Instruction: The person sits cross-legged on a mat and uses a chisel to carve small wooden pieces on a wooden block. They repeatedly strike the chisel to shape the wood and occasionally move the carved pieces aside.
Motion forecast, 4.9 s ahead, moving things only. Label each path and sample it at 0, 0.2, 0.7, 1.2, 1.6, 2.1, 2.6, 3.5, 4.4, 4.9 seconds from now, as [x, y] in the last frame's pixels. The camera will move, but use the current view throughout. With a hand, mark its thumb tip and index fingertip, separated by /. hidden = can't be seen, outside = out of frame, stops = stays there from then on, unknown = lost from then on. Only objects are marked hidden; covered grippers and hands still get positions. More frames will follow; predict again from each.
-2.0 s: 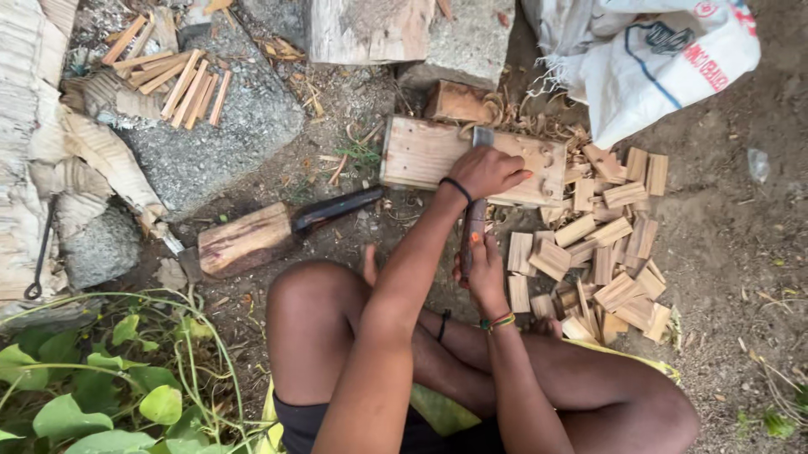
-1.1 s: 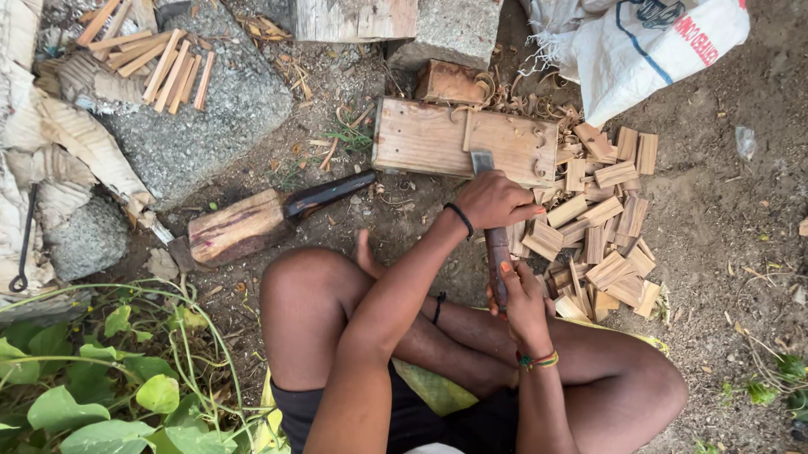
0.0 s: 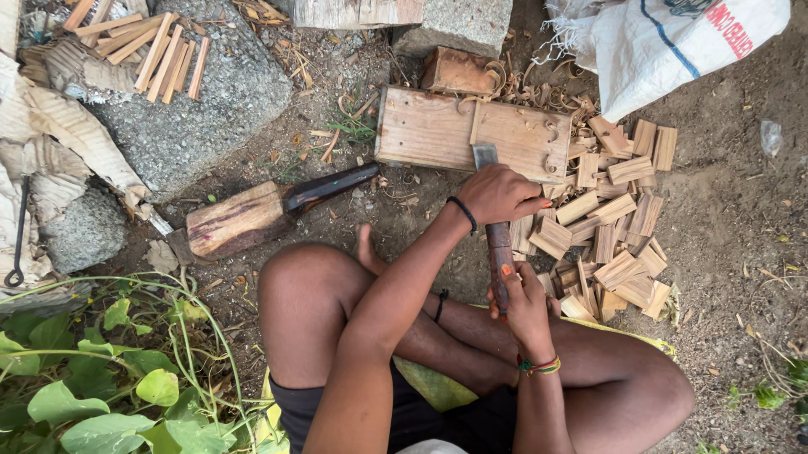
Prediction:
wood-handled chisel: [495, 224] [494, 225] [489, 224] [485, 223] [483, 215] [481, 179] [479, 174] [494, 174] [502, 178] [536, 189]
left hand: [545, 204]/[522, 204] [545, 203]/[521, 203] [536, 195]/[521, 195] [532, 196]/[506, 196] [532, 191]/[503, 191] [532, 153]/[508, 152] [531, 138]/[513, 138] [479, 148]/[480, 114] [484, 150]/[483, 123] [476, 145]/[476, 121]
right hand: [506, 267]/[498, 275] [506, 267]/[497, 274] [498, 264]/[494, 275] [489, 260]/[487, 273] [485, 256]/[483, 267] [484, 223]/[477, 230] [482, 211]/[471, 217] [508, 210]/[489, 222] [522, 213]/[492, 222] [542, 222]/[524, 232]

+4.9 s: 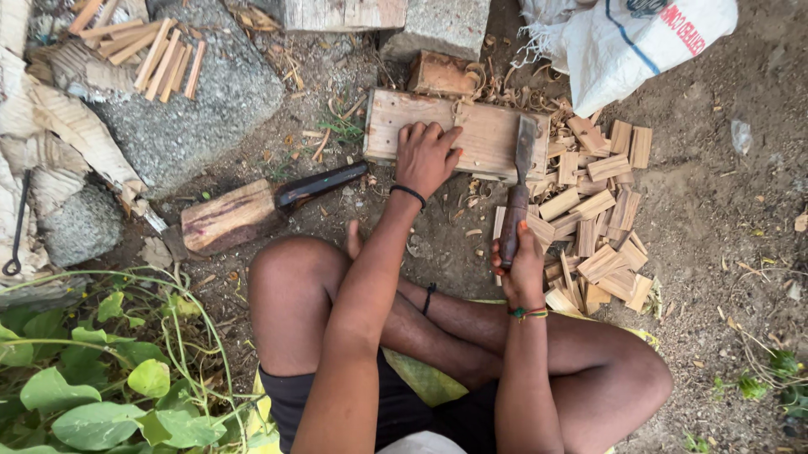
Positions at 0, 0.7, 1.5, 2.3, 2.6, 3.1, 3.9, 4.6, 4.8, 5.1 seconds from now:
wood-handled chisel: [519, 189] [485, 184] [531, 190] [512, 198] [486, 223] [472, 222] [467, 219] [465, 218] [466, 216] [465, 205]
left hand: [460, 149]/[458, 126] [457, 148]/[456, 129] [459, 149]/[456, 128] [462, 150]/[446, 98] [518, 192]/[521, 142] [516, 198]/[495, 200] [509, 193]/[487, 194] [509, 194]/[484, 195] [510, 191]/[485, 191] [510, 180]/[486, 180]
right hand: [525, 221]/[509, 232] [495, 222]/[484, 233] [531, 222]/[523, 232] [518, 235]/[508, 245] [492, 262]/[483, 271] [484, 260]/[476, 273] [476, 258]/[471, 271] [473, 259]/[467, 269] [470, 254]/[465, 265] [466, 242]/[462, 254]

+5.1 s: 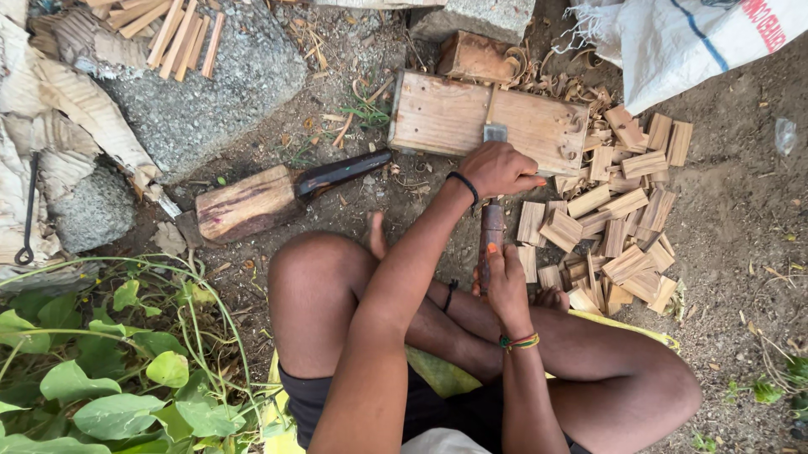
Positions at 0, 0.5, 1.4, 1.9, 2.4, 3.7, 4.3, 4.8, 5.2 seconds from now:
wood-handled chisel: [492, 207] [492, 170] [522, 187] [505, 219] [504, 218] [494, 182] [491, 169] [499, 177] [515, 203]
left hand: [542, 183]/[515, 181] [546, 141]/[519, 142] [542, 186]/[529, 179] [555, 198]/[531, 199] [552, 192]/[530, 196] [548, 163]/[530, 160] [548, 147]/[527, 146] [559, 156]/[537, 152] [575, 194]/[545, 186]
right hand: [493, 247]/[487, 259] [491, 206]/[485, 219] [534, 217]/[517, 230] [516, 258]/[507, 273] [511, 255]/[504, 269] [496, 218]/[490, 234] [483, 202]/[476, 214] [502, 209]/[493, 223] [517, 242]/[506, 254]

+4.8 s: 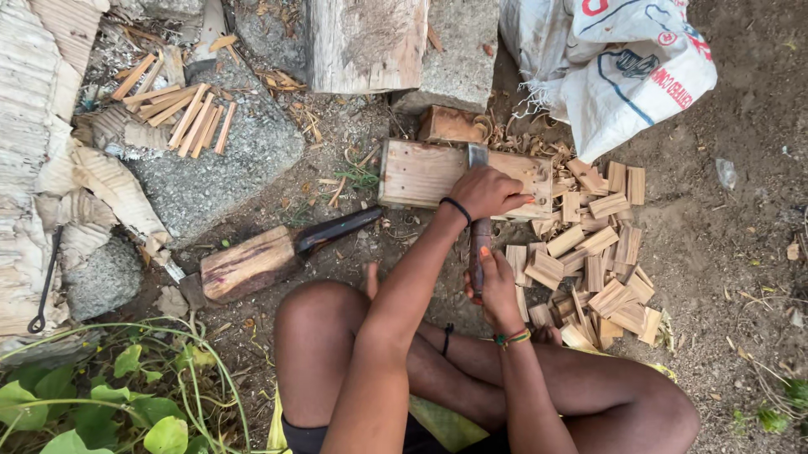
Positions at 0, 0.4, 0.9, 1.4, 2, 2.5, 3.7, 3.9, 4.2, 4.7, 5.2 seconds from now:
wood-handled chisel: [480, 221] [496, 243] [496, 255] [495, 255] [492, 255] [483, 251] [486, 212] [486, 215] [489, 218] [491, 221] [477, 215]
left hand: [529, 199]/[511, 197] [548, 230]/[522, 226] [548, 237]/[521, 236] [545, 237]/[522, 236] [541, 230]/[517, 233] [533, 226]/[510, 229] [540, 192]/[516, 192] [535, 185]/[516, 187] [526, 197]/[510, 197] [524, 197]/[513, 198] [515, 178]/[506, 176]
right hand: [486, 249]/[479, 262] [502, 278]/[494, 291] [504, 290]/[500, 302] [502, 289]/[501, 305] [497, 290]/[497, 305] [486, 285]/[487, 299] [485, 243]/[480, 254] [494, 240]/[485, 254] [498, 240]/[489, 254] [494, 246]/[492, 259] [483, 237]/[469, 253]

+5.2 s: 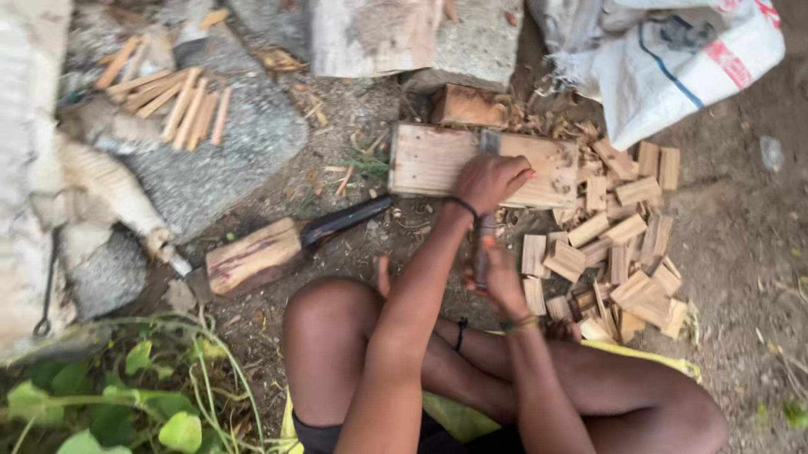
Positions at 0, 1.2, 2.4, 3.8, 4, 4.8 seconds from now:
wood-handled chisel: [486, 212] [511, 240] [502, 257] [483, 250] [481, 245] [482, 204]
left hand: [530, 173]/[520, 171] [488, 190]/[486, 169] [534, 225]/[536, 185] [525, 223]/[506, 223] [526, 215]/[506, 214] [527, 180]/[507, 181]
right hand: [491, 236]/[476, 251] [509, 276]/[504, 285] [507, 296]/[500, 302] [490, 292]/[485, 303] [487, 282]/[485, 297] [483, 245]/[478, 255]

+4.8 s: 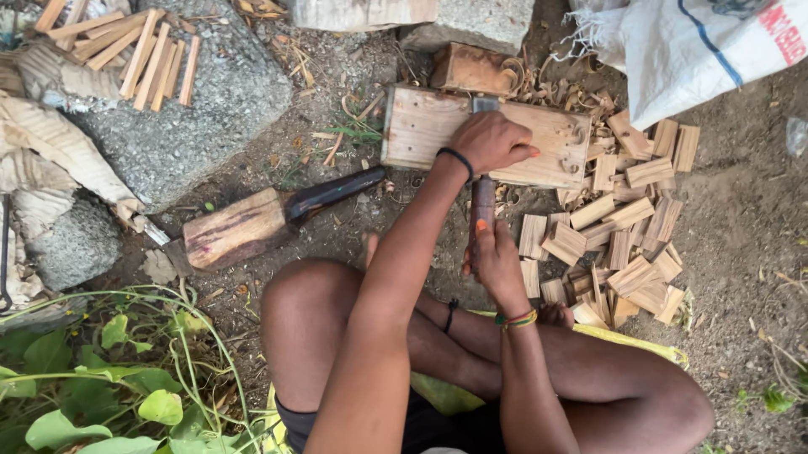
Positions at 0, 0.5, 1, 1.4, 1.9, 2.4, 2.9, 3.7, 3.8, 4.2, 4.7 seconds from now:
wood-handled chisel: [484, 182] [484, 188] [503, 197] [503, 199] [508, 219] [516, 249] [505, 252] [502, 229] [502, 225] [500, 218] [475, 212]
thin wooden stick: hidden hidden [470, 125] [460, 141] [444, 167] [467, 213] [389, 172] [44, 51] [43, 34] stops
left hand: [534, 157]/[512, 157] [516, 158]/[506, 154] [473, 155]/[451, 128] [420, 132]/[405, 128] [432, 192]/[420, 182] [448, 239]/[443, 228] [375, 210]/[369, 200] [32, 78]/outside [50, 103]/outside [231, 188]/[221, 166] [548, 230]/[546, 219]
right hand: [483, 225]/[477, 236] [496, 218]/[480, 231] [500, 230]/[493, 241] [496, 236]/[489, 244] [504, 254]/[502, 264] [504, 277]/[501, 293] [498, 281]/[497, 291] [489, 264]/[494, 274] [488, 262]/[492, 269] [482, 258]/[490, 258] [459, 253]/[469, 248]

